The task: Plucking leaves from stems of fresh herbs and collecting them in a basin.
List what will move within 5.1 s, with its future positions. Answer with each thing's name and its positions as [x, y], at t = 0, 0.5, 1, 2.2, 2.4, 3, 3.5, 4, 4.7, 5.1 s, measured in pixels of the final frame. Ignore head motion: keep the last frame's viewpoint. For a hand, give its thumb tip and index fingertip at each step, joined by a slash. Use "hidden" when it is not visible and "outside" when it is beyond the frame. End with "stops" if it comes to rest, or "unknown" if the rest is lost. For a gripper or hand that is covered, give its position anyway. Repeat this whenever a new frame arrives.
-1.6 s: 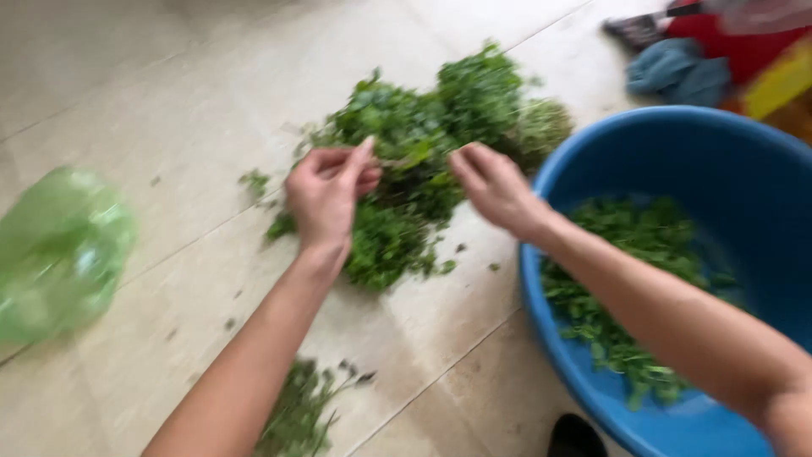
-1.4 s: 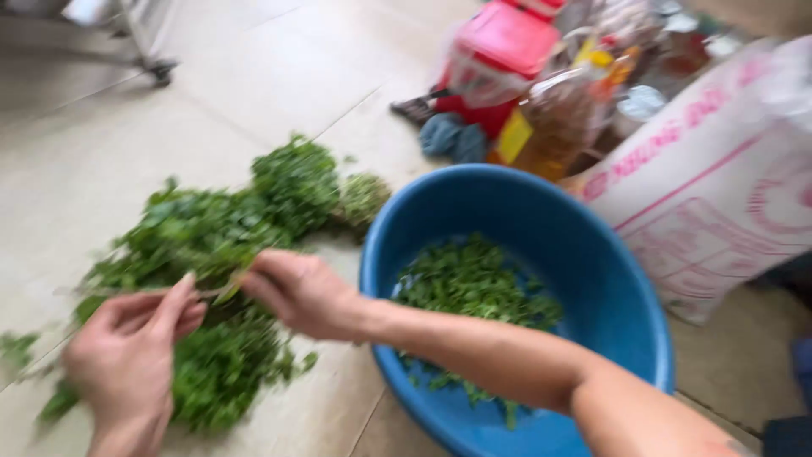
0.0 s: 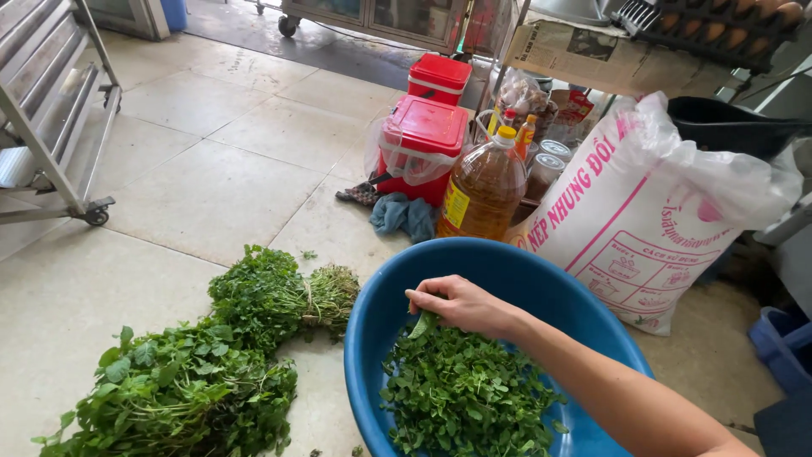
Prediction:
handful of plucked leaves: [422, 322] [428, 315] [374, 302] [422, 319] [378, 323] [305, 375] [278, 413] [303, 434] outside outside
right hand: [409, 296]/[414, 317] [416, 287]/[424, 308] [357, 280]/[366, 298] [417, 294]/[421, 315] [366, 305]/[368, 318] [269, 357]/[291, 372] [240, 404]/[266, 416] [267, 428]/[278, 442] outside outside

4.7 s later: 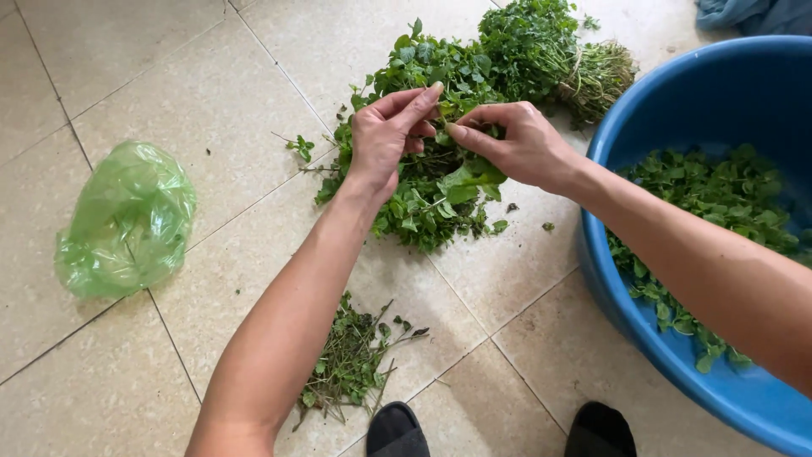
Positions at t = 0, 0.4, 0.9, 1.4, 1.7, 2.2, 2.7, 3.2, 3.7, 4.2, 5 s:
herb sprig: [454, 150] [469, 149] [468, 151] [469, 148] [468, 145] [451, 133] [453, 122] [373, 270] hidden hidden hidden
herb sprig: hidden hidden hidden hidden hidden hidden hidden hidden [445, 193] [451, 160] [445, 165]
handful of plucked leaves: [488, 159] [498, 165] [497, 150] [498, 164] [506, 145] [506, 165] [494, 153] [533, 141] [538, 154] [507, 165] [518, 168]
left hand: [432, 94]/[432, 98] [449, 112]/[457, 112] [460, 123]/[457, 126] [458, 122]/[456, 132] [446, 118]/[451, 124] [420, 106]/[424, 115] [440, 107]/[443, 113] [373, 265]/[366, 271] [438, 210]/[433, 216] [446, 171]/[447, 164] [438, 171]/[437, 166]
right hand: [455, 133]/[455, 130] [467, 127]/[466, 140] [480, 122]/[487, 130] [468, 143]/[473, 144] [492, 116]/[490, 132] [483, 154]/[480, 150] [478, 129]/[477, 121] [522, 110]/[516, 136] [525, 122]/[518, 147] [486, 147]/[474, 146] [488, 161]/[490, 163]

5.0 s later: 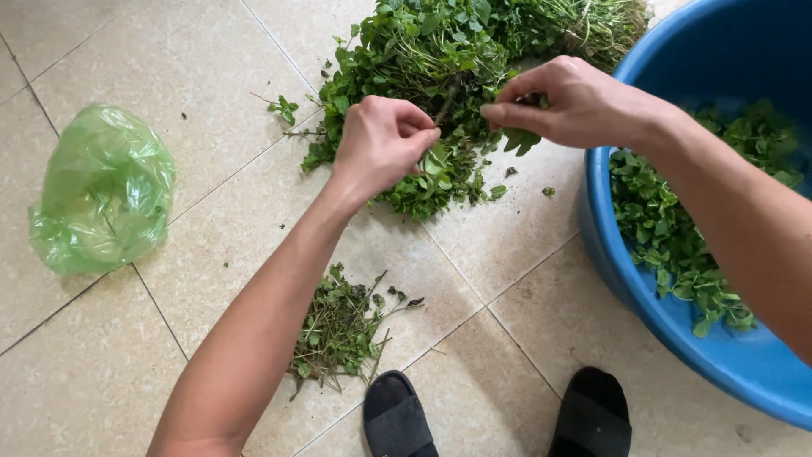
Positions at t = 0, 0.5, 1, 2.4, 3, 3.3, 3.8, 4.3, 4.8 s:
herb sprig: [439, 127] [445, 116] [448, 115] [411, 96] [434, 92] [347, 236] hidden hidden hidden
herb sprig: hidden hidden hidden hidden hidden hidden hidden [441, 140] [461, 141]
handful of plucked leaves: [521, 129] [496, 139] [494, 137] [521, 116] [493, 127] [541, 106] [559, 114] [547, 127] [500, 154]
left hand: [430, 134]/[430, 129] [444, 110]/[443, 113] [444, 105]/[443, 105] [401, 86]/[399, 82] [435, 100]/[435, 96] [331, 262]/[332, 266] [433, 158]/[435, 164] [437, 143]/[433, 140] [449, 122]/[455, 128]
right hand: [488, 123]/[489, 124] [460, 130]/[459, 132] [459, 127]/[459, 130] [497, 78]/[499, 96] [475, 104]/[472, 110] [539, 62]/[528, 87] [544, 63]/[539, 94] [524, 85]/[521, 112] [463, 138]/[465, 135]

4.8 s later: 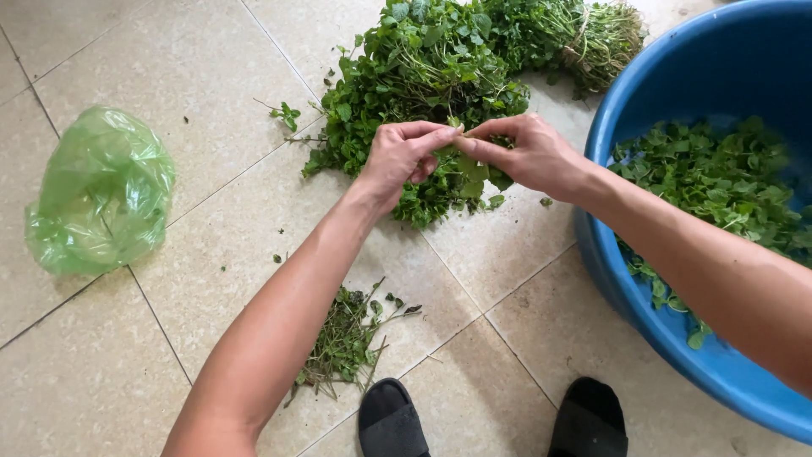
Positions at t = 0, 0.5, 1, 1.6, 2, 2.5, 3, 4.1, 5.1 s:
herb sprig: [462, 150] [451, 135] [466, 167] [455, 153] [453, 150] [447, 143] [304, 333] hidden hidden
herb sprig: hidden hidden hidden hidden hidden hidden hidden [467, 147] [465, 130]
handful of plucked leaves: [500, 163] [520, 146] [522, 151] [510, 160] [494, 169] [494, 178] [689, 180] hidden hidden
left hand: [451, 131]/[456, 137] [439, 117]/[440, 117] [455, 140]/[461, 144] [449, 136]/[447, 141] [446, 129]/[444, 135] [440, 122]/[439, 126] [320, 331]/[328, 309] [452, 119]/[448, 123] [451, 123]/[461, 131]
right hand: [464, 146]/[466, 144] [490, 113]/[477, 123] [490, 110]/[471, 119] [490, 110]/[480, 128] [458, 148]/[459, 143] [462, 146]/[449, 152] [654, 160]/[655, 160] [557, 128]/[548, 122] [466, 147]/[468, 154]

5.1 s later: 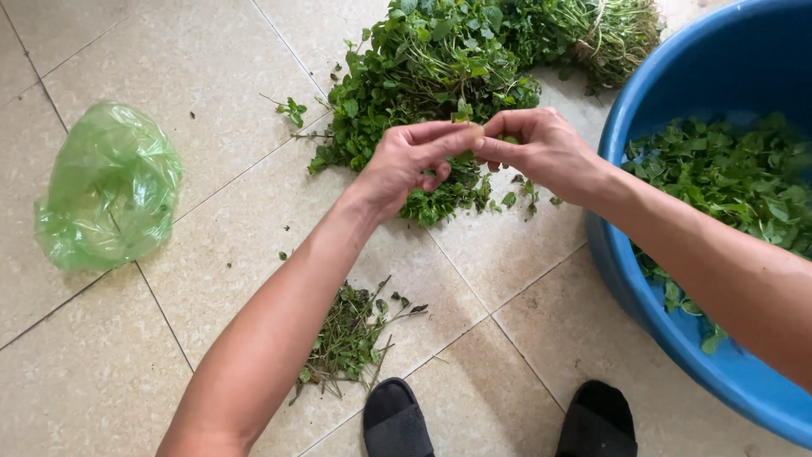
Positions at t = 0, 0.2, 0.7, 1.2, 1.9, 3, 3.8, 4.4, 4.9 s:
herb sprig: [472, 127] [471, 123] [475, 125] [471, 129] [360, 314] hidden hidden hidden hidden
small herb sprig: [527, 193] [527, 193] [527, 193] [527, 193] [527, 193] [533, 137] [489, 152] [496, 155] [496, 154]
handful of plucked leaves: hidden hidden [490, 153] [490, 157] [572, 121] [590, 122] [526, 145] [538, 145] [520, 162]
left hand: [457, 121]/[467, 128] [463, 127]/[470, 130] [467, 126]/[469, 135] [466, 128]/[468, 134] [366, 314]/[360, 316] [524, 135]/[521, 130] [483, 118]/[485, 129] [481, 122]/[482, 126] [481, 119]/[483, 120]
right hand: [473, 144]/[475, 151] [479, 138]/[470, 148] [489, 128]/[468, 141] [488, 134]/[473, 146] [566, 91]/[554, 104] [564, 107]/[543, 111] [501, 139]/[502, 147] [511, 141]/[491, 128] [502, 131]/[503, 142]

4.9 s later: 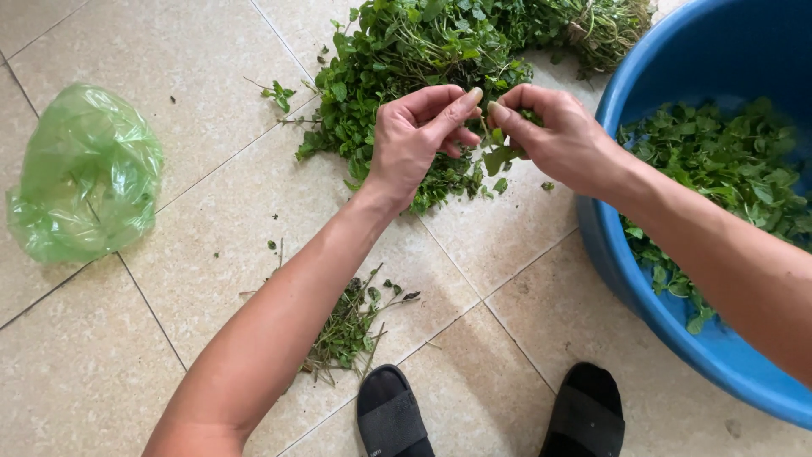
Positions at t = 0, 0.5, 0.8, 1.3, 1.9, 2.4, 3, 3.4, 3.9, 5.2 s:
small herb sprig: [487, 133] [479, 117] [474, 107] [410, 255] hidden hidden hidden hidden hidden hidden
herb sprig: hidden hidden hidden hidden hidden hidden hidden [433, 124] [439, 96] [468, 84]
handful of plucked leaves: [510, 146] [498, 139] [495, 139] [525, 125] [570, 115] [570, 118] [560, 127] [564, 126] [552, 126] [506, 118]
loose leaf scraps: [500, 185] [500, 185] [500, 185] [500, 185] [506, 165] [391, 263] hidden hidden hidden hidden
left hand: [471, 101]/[473, 103] [452, 87]/[453, 88] [442, 86]/[444, 86] [401, 245]/[404, 247] [514, 191]/[517, 152] [398, 273]/[409, 262] [426, 112]/[426, 103] [429, 140]/[434, 128] [408, 41]/[407, 47] [433, 63]/[430, 65]
right hand: [492, 114]/[492, 125] [490, 112]/[474, 133] [490, 109]/[480, 134] [525, 92]/[513, 110] [557, 80]/[552, 97] [552, 79]/[547, 100] [537, 92]/[536, 112] [537, 84]/[538, 111] [519, 93]/[495, 102] [497, 98]/[492, 115]

